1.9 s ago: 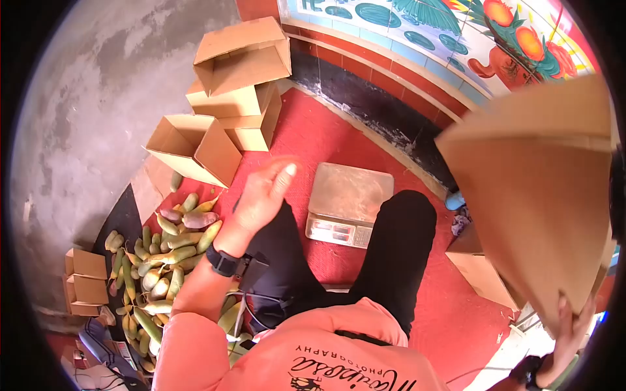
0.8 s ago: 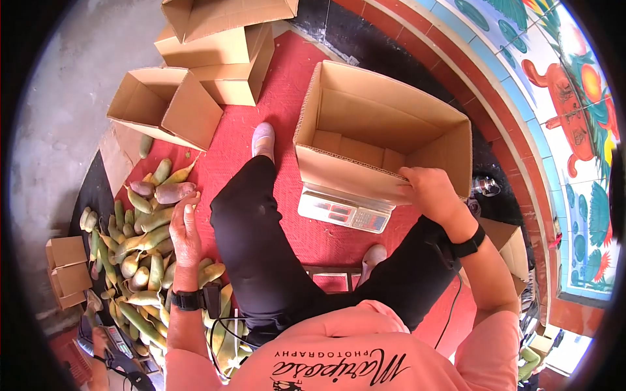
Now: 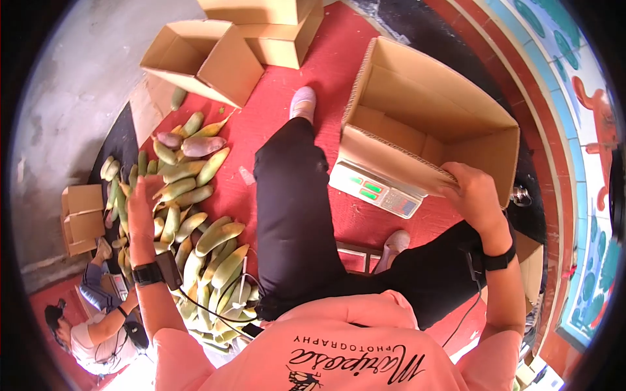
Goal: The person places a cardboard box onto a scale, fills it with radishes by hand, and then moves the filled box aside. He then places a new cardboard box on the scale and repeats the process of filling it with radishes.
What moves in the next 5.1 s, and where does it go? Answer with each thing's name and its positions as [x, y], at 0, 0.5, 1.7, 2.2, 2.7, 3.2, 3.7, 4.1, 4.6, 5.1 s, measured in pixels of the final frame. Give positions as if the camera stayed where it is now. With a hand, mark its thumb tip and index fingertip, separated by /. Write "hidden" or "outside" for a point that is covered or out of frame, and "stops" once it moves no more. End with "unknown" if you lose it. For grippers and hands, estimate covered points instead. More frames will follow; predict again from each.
green radish with yellow tip: hidden hidden [204, 157] [347, 213] [429, 218] [448, 137] [408, 140] [420, 147] stops
blunt pale green radish: [220, 236] [220, 236] [220, 236] [220, 236] [220, 236] [220, 236] [220, 236] [220, 236] [220, 236] [234, 229]
left hand: [138, 178]/[156, 177] [203, 224]/[201, 223] [184, 210]/[189, 204] [298, 308]/[299, 267] [438, 173]/[435, 164] [371, 106]/[355, 62] [353, 106]/[359, 61] [367, 100]/[360, 63] [188, 151]/[184, 149] [212, 246]/[206, 227]
right hand: [444, 188]/[448, 172] [522, 226]/[528, 209] [525, 267]/[532, 260] [475, 308]/[524, 288] [468, 279]/[493, 240] [480, 156]/[490, 139] [447, 135]/[453, 134] [505, 181]/[508, 165] [520, 235]/[527, 220] [518, 237]/[522, 226]

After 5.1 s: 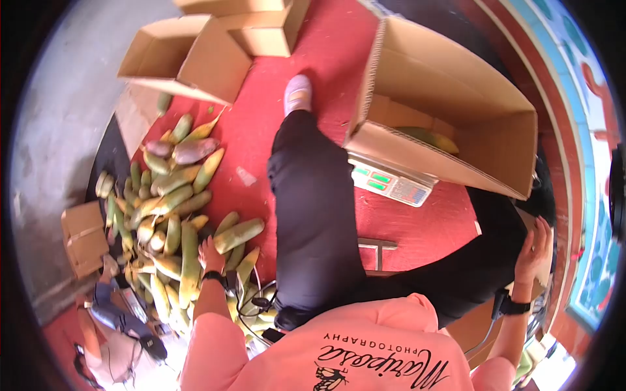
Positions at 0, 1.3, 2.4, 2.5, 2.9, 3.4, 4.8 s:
blunt pale green radish: [238, 235] [445, 99] [418, 140] stops
left hand: [218, 254]/[209, 236] [475, 127]/[430, 86] [187, 166]/[188, 164] [198, 216]/[195, 216] [235, 271]/[228, 262] [221, 276]/[219, 278] [212, 203]/[217, 208]
right hand: [535, 230]/[539, 219] [539, 236]/[549, 230] [538, 233]/[540, 227] [537, 232]/[538, 226] [532, 228]/[533, 223] [531, 226]/[531, 222] [536, 230]/[538, 231]

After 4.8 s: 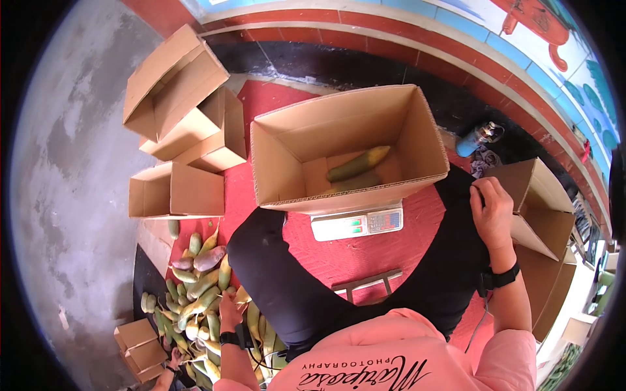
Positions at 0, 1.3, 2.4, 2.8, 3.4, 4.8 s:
left hand: [228, 291]/[234, 294] [250, 276]/[256, 273] [252, 270]/[256, 268] [257, 277]/[260, 273] [239, 281]/[241, 277] [232, 275]/[238, 274]

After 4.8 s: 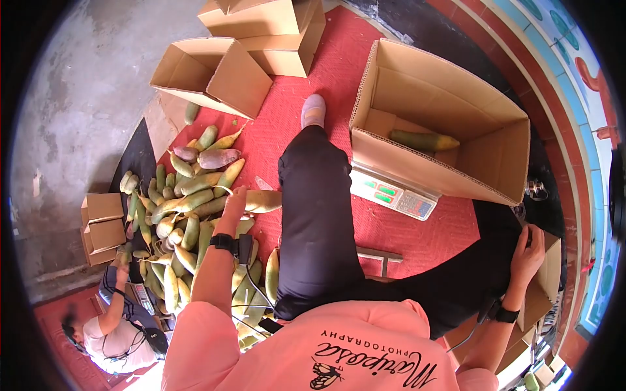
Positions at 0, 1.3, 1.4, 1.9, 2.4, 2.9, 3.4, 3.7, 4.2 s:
thick green-yellow radish with thin root: [258, 201] [256, 203] [256, 203] [258, 204] [258, 204] [255, 207] [251, 216] [251, 225] [235, 221]
left hand: [243, 187]/[249, 188] [257, 191]/[256, 191] [258, 193]/[256, 192] [257, 193]/[256, 194] [253, 191]/[255, 194] [253, 197]/[252, 196] [239, 210]/[242, 217] [243, 228]/[244, 246] [202, 225]/[213, 232]

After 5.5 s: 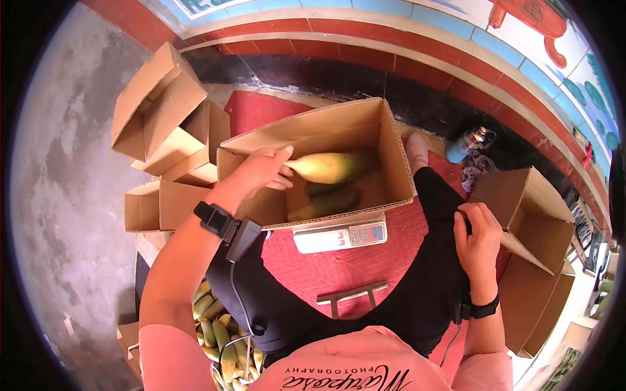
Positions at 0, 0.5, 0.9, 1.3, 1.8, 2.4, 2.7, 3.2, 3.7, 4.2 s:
thick green-yellow radish with thin root: [331, 167] [336, 186] stops
long green radish with pale yellow end: [209, 339] [209, 339] [209, 339] [209, 339] [217, 342] [163, 230] [274, 171] [340, 161] stops
left hand: [289, 146]/[289, 163] [174, 253]/[183, 254] [241, 340]/[237, 339] [234, 363]/[218, 357] [242, 364]/[234, 367] [176, 301]/[167, 280] [216, 240]/[206, 202] [226, 190]/[225, 167] [238, 318]/[238, 319] [240, 338]/[229, 334]
right hand: [460, 215]/[464, 212] [452, 214]/[454, 211] [451, 212]/[452, 208] [444, 211]/[446, 207] [434, 211]/[436, 207] [439, 213]/[443, 213] [446, 214]/[451, 213] [446, 214]/[450, 213] [440, 210]/[441, 208] [438, 209]/[440, 206]

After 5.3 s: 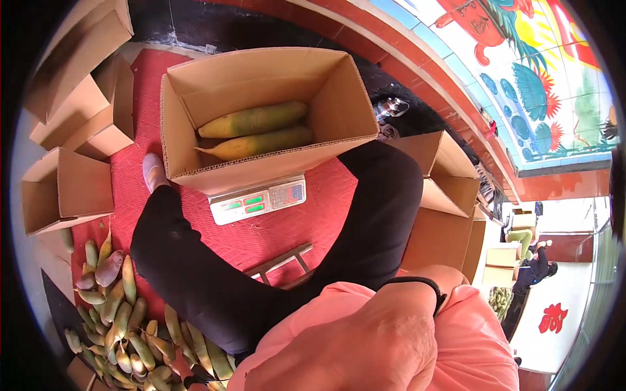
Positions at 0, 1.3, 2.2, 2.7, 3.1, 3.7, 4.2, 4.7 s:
left hand: [178, 339]/[172, 338] [246, 161]/[227, 112] [171, 326]/[163, 321] [188, 346]/[178, 344] [193, 347]/[182, 342] [194, 346]/[186, 340] [197, 352]/[192, 347] [190, 335]/[187, 332]

